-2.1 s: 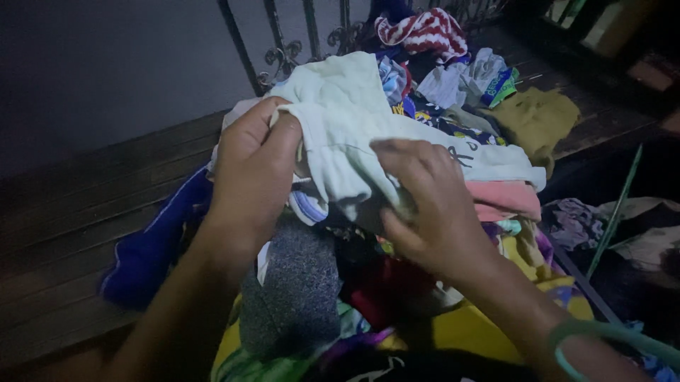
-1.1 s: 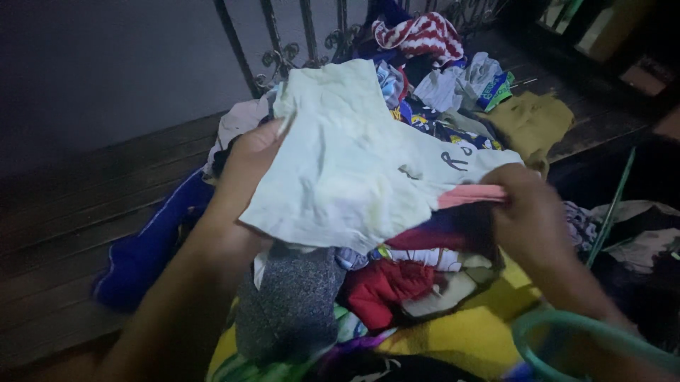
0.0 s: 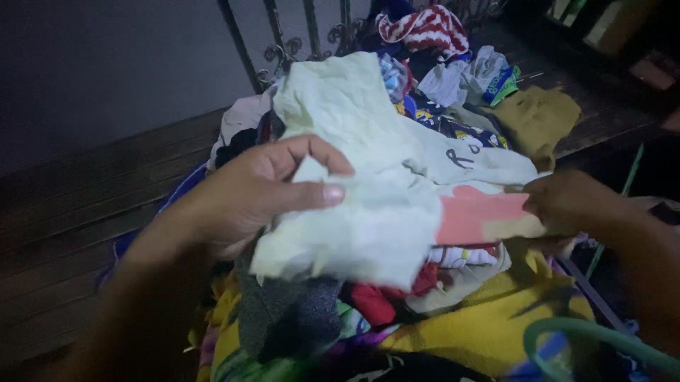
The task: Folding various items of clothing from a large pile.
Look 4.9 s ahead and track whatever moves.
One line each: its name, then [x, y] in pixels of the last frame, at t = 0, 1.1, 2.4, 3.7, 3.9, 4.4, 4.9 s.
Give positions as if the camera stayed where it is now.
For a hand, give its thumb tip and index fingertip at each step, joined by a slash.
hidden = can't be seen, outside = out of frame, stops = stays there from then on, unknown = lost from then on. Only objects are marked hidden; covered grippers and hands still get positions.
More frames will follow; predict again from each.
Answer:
pale green lion-print shirt: [367, 180] [360, 174] [367, 171] [361, 175] [358, 175] [361, 181] [362, 198]
left hand: [337, 194]/[347, 181] [317, 144]/[308, 146] [329, 129]/[324, 124] [319, 171]/[323, 171] [319, 182]/[313, 179] [300, 165]/[298, 177] [304, 151]/[290, 174]
right hand: [544, 227]/[541, 210] [411, 146]/[411, 147] [419, 180]/[425, 186] [400, 215]/[396, 208] [388, 191]/[391, 180] [411, 162]/[413, 163] [404, 165]/[389, 140]

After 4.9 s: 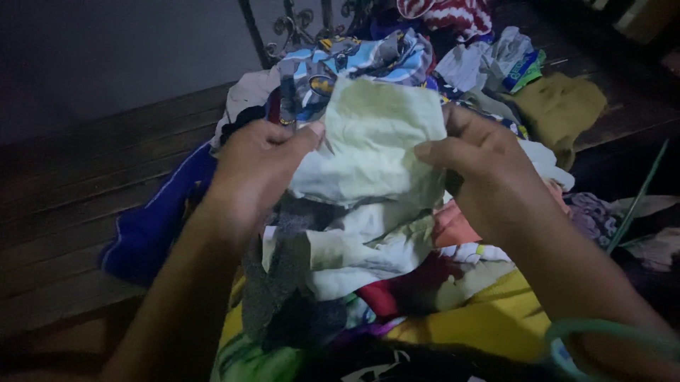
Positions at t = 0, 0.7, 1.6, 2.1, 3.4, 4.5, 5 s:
pale green lion-print shirt: [374, 183] [377, 179] [379, 175] [373, 174] [375, 159] [377, 148] [367, 147]
left hand: [315, 129]/[299, 153] [338, 72]/[338, 88] [276, 87]/[291, 89] [322, 101]/[329, 102] [337, 170]/[336, 155] [341, 166]/[343, 162] [320, 121]/[288, 99]
right hand: [423, 149]/[407, 121] [436, 114]/[412, 101] [425, 99]/[449, 61] [426, 132]/[422, 94] [368, 264]/[379, 215] [398, 184]/[400, 178] [395, 129]/[411, 122]

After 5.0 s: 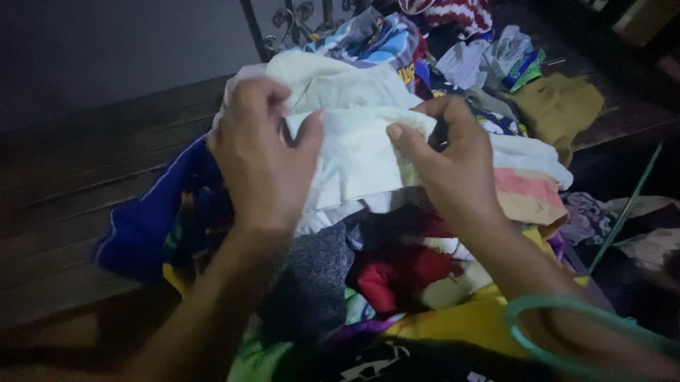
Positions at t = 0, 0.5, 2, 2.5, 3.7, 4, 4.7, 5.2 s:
pale green lion-print shirt: [367, 146] [383, 145] [398, 150] [398, 154] [395, 149] [397, 148] [406, 132] [341, 106]
left hand: [319, 120]/[287, 97] [389, 146]/[378, 91] [418, 173]/[414, 112] [421, 173]/[414, 111] [428, 177]/[424, 122] [426, 180]/[424, 122] [393, 166]/[399, 96] [296, 81]/[317, 86]
right hand: [395, 128]/[411, 121] [434, 158]/[434, 146] [470, 145]/[492, 110] [496, 150]/[497, 136] [475, 159]/[482, 170] [482, 155]/[482, 159] [415, 92]/[430, 71] [306, 123]/[302, 101]

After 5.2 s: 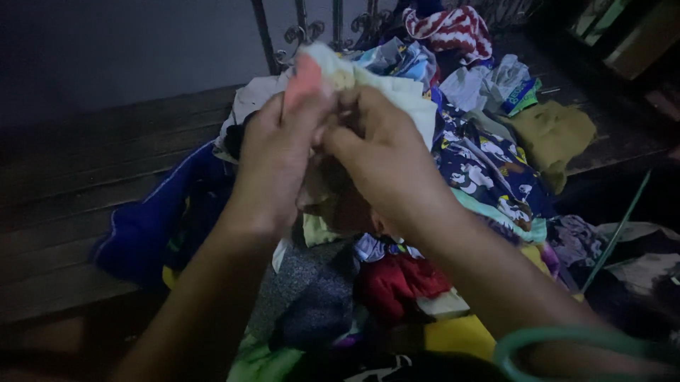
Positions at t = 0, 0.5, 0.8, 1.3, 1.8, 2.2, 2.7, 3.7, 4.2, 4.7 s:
pale green lion-print shirt: [356, 117] [338, 151] [346, 155] [365, 155] [389, 114] [351, 102] [363, 99] stops
navy cartoon bear-print garment: [487, 164] [487, 164] [487, 164] [487, 164] [487, 164] [487, 164] [487, 164] [484, 147] [470, 150] [464, 148]
left hand: [317, 92]/[333, 98] [305, 129]/[293, 132] [317, 140]/[298, 149] [354, 160]/[332, 148] [364, 108]/[352, 99] [329, 101]/[293, 65] [380, 98]/[371, 48] [409, 143]/[403, 80] [409, 147]/[403, 80] [411, 150]/[405, 81]
right hand: [323, 130]/[319, 110] [349, 167]/[355, 118] [344, 164]/[344, 117] [398, 144]/[440, 130] [434, 97]/[460, 85] [391, 88]/[407, 55] [403, 102]/[406, 55] [428, 184]/[458, 155] [456, 165]/[485, 150] [462, 167]/[477, 147]

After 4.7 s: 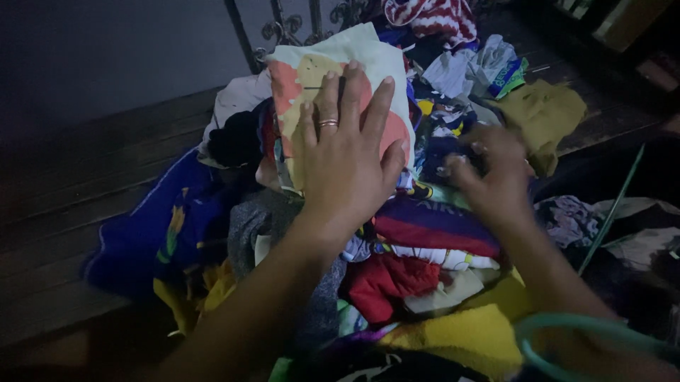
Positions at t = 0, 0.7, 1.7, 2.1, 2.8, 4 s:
navy cartoon bear-print garment: [452, 143] [465, 146] [465, 151] [450, 151] [447, 153] [426, 176]
left hand: [397, 149]/[386, 78] [401, 157]/[392, 85] [434, 201]/[441, 162] [438, 209]/[429, 195] [447, 175]/[430, 136] [402, 136]/[405, 148]
right hand: [453, 162]/[466, 140] [459, 168]/[452, 157] [458, 165]/[448, 176] [462, 155]/[471, 144] [463, 180]/[443, 166] [470, 145]/[465, 147]

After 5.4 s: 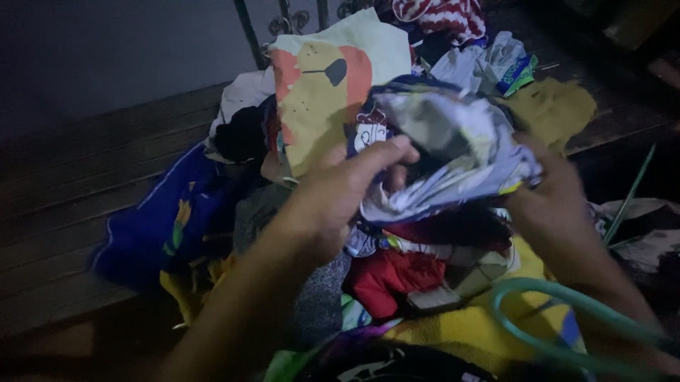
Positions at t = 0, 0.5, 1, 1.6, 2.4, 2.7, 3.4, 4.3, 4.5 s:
navy cartoon bear-print garment: [441, 154] [449, 115] [475, 175] [445, 190] [422, 198] [406, 188] [374, 180] [378, 157] [398, 130]
left hand: [399, 145]/[409, 160] [333, 118]/[345, 90] [415, 155]/[419, 156] [420, 179]/[426, 191] [366, 141]/[381, 155] [324, 119]/[344, 147] [324, 185]/[308, 190] [329, 91]/[363, 96] [313, 54]/[358, 22]
right hand: [496, 182]/[484, 150] [544, 109]/[525, 117] [527, 109]/[490, 126] [541, 78]/[523, 95] [491, 173]/[510, 152] [519, 140]/[526, 143] [473, 188]/[468, 197] [428, 235]/[437, 187] [430, 210]/[435, 166]

